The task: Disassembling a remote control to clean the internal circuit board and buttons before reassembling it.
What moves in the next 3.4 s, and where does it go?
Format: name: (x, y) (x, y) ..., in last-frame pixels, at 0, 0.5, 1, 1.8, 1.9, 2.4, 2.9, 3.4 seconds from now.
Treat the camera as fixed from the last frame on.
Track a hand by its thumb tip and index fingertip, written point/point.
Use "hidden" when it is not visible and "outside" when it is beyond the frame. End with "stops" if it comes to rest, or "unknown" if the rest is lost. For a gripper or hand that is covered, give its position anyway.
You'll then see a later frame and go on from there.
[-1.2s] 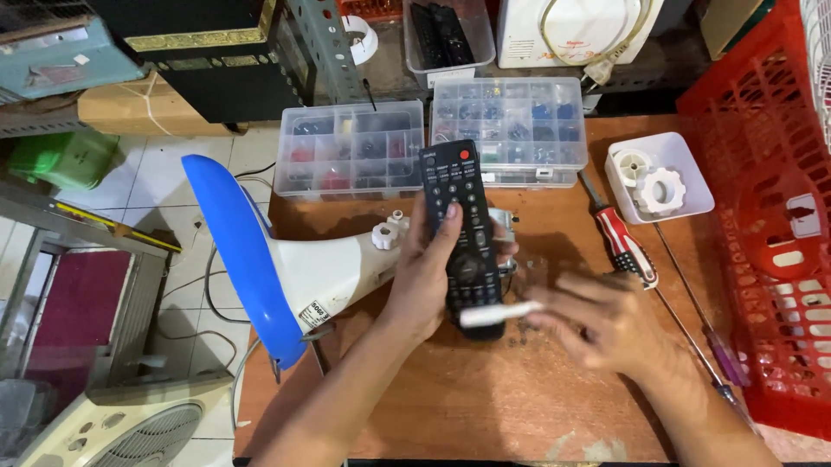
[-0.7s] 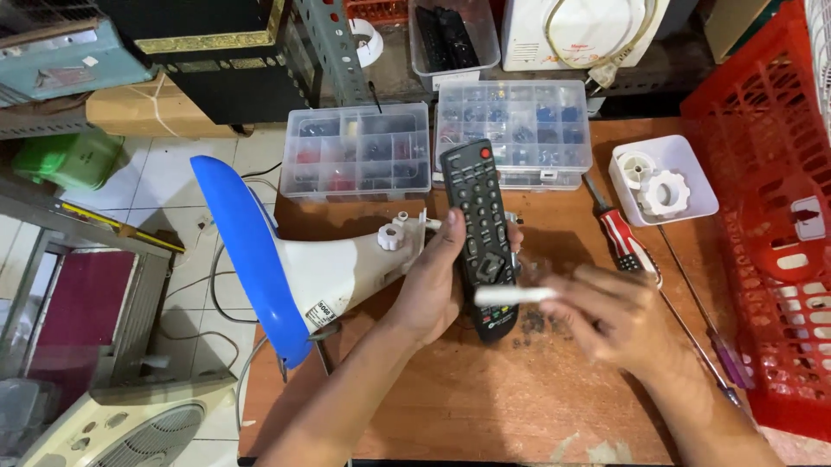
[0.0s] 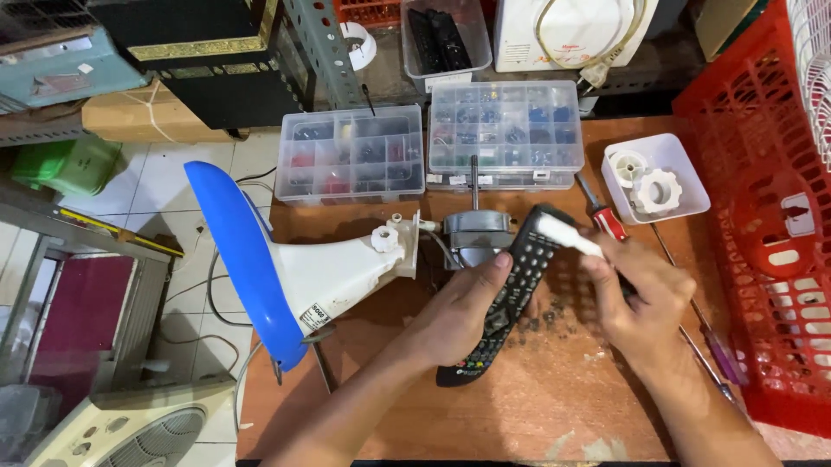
black remote control: (508, 294) (487, 279) (486, 280) (492, 277) (497, 255) (510, 244) (733, 261) outside
white toothbrush: (575, 240) (566, 238) (552, 248) (576, 206) (547, 226) (562, 254) (585, 297) (585, 297)
left hand: (505, 256)/(533, 312) (480, 261)/(513, 261) (462, 274)/(474, 236) (495, 257)/(510, 212) (487, 248)/(487, 193) (492, 247)/(489, 204) (517, 272)/(535, 219) (517, 274)/(536, 231)
right hand: (591, 254)/(592, 235) (576, 258)/(577, 248) (564, 265)/(566, 261) (583, 233)/(577, 226) (563, 254)/(575, 253) (575, 331)/(616, 200) (750, 336)/(787, 268) outside

